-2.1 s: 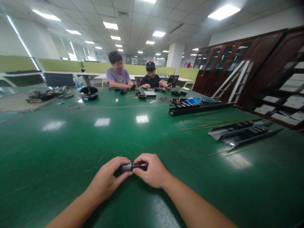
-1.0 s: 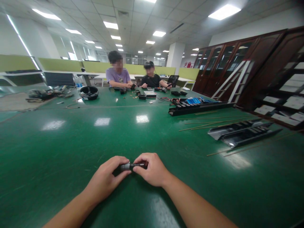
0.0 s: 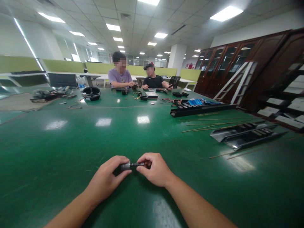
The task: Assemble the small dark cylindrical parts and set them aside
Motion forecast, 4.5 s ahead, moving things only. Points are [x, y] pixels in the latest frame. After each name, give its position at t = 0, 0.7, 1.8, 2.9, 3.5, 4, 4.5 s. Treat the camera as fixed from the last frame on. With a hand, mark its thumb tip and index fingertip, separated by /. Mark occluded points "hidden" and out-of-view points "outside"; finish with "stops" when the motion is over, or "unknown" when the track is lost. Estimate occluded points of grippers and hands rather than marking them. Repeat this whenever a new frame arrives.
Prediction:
small gray motor with threaded shaft: [128, 165] [127, 165] [126, 163] [117, 152] hidden hidden hidden
small black nut: [137, 165] [138, 164] [140, 162] [143, 159] [140, 164] [139, 165] [138, 168]
left hand: [128, 172]/[129, 162] [128, 171]/[128, 162] [127, 169]/[127, 160] [119, 155]/[118, 146] unknown
right hand: [139, 168]/[137, 166] [139, 168]/[138, 166] [140, 166]/[140, 164] [142, 163]/[142, 161] [140, 167]/[140, 165] [139, 169]/[139, 167] [138, 172]/[138, 170]

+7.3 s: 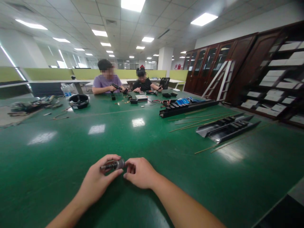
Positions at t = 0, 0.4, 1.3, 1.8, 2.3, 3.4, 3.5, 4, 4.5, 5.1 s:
small gray motor with threaded shaft: [116, 165] [118, 172] [120, 175] [121, 174] [119, 170] stops
left hand: [119, 170]/[117, 161] [121, 175]/[121, 168] [121, 178]/[123, 171] [120, 177]/[122, 168] [121, 176]/[121, 164] [121, 176]/[120, 167] stops
right hand: [125, 177]/[123, 172] [126, 176]/[122, 172] [125, 177]/[120, 172] [127, 177]/[121, 169] [132, 169]/[125, 161] [127, 173]/[123, 170] stops

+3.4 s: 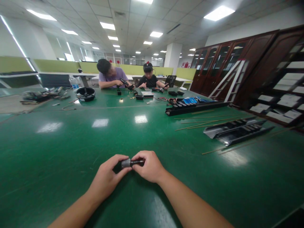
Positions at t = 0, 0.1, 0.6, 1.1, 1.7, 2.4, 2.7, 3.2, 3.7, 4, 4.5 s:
small gray motor with threaded shaft: [128, 163] [128, 163] [129, 163] [129, 163] [128, 163] [126, 162] [126, 161] [125, 161] [125, 160] stops
small black nut: hidden hidden hidden hidden [132, 163] [133, 162] [133, 161] [134, 160] [135, 159] stops
left hand: [129, 168]/[128, 160] [129, 168]/[128, 159] [129, 169]/[129, 159] [129, 169]/[128, 159] [127, 169]/[127, 159] [127, 167]/[126, 158] [126, 167]/[126, 157] [126, 166]/[125, 157] [126, 165]/[124, 156] stops
right hand: [135, 166]/[131, 163] [135, 166]/[131, 163] [134, 167]/[131, 165] [134, 167]/[132, 164] [133, 166]/[132, 164] [134, 165]/[133, 162] [134, 165]/[133, 162] [135, 164]/[134, 161] [135, 163]/[134, 160] stops

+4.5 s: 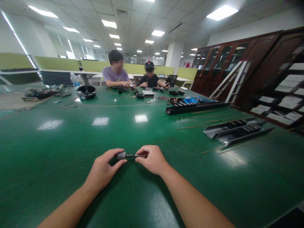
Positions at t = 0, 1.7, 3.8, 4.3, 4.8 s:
right hand: [137, 159]/[136, 156] [136, 164]/[134, 161] [131, 166]/[132, 165] stops

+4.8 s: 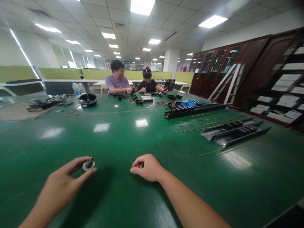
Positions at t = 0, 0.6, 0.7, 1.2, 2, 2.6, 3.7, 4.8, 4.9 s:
small gray motor with threaded shaft: [89, 165] [122, 164] [123, 165] [125, 164] [124, 163] [120, 158] [127, 167] stops
left hand: [103, 168]/[100, 158] [123, 167]/[123, 161] [124, 168]/[124, 163] [126, 168]/[125, 161] [123, 162]/[127, 165] [121, 160]/[121, 156] [127, 171]/[126, 167] [128, 170]/[127, 165] [128, 170]/[127, 164]
right hand: [132, 171]/[133, 170] [132, 173]/[130, 161] [131, 173]/[129, 161] [131, 173]/[129, 163] [132, 173]/[130, 159] [132, 173]/[130, 160] [131, 170]/[130, 167] stops

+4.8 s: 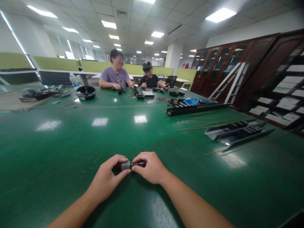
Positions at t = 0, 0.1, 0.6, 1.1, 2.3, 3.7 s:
small black nut: [132, 165] [132, 164] [132, 164] [133, 164] [136, 160] [138, 160]
left hand: [129, 169]/[128, 163] [129, 169]/[128, 163] [127, 169]/[127, 161] [127, 168]/[127, 161] [126, 166]/[124, 157] [125, 166]/[124, 157]

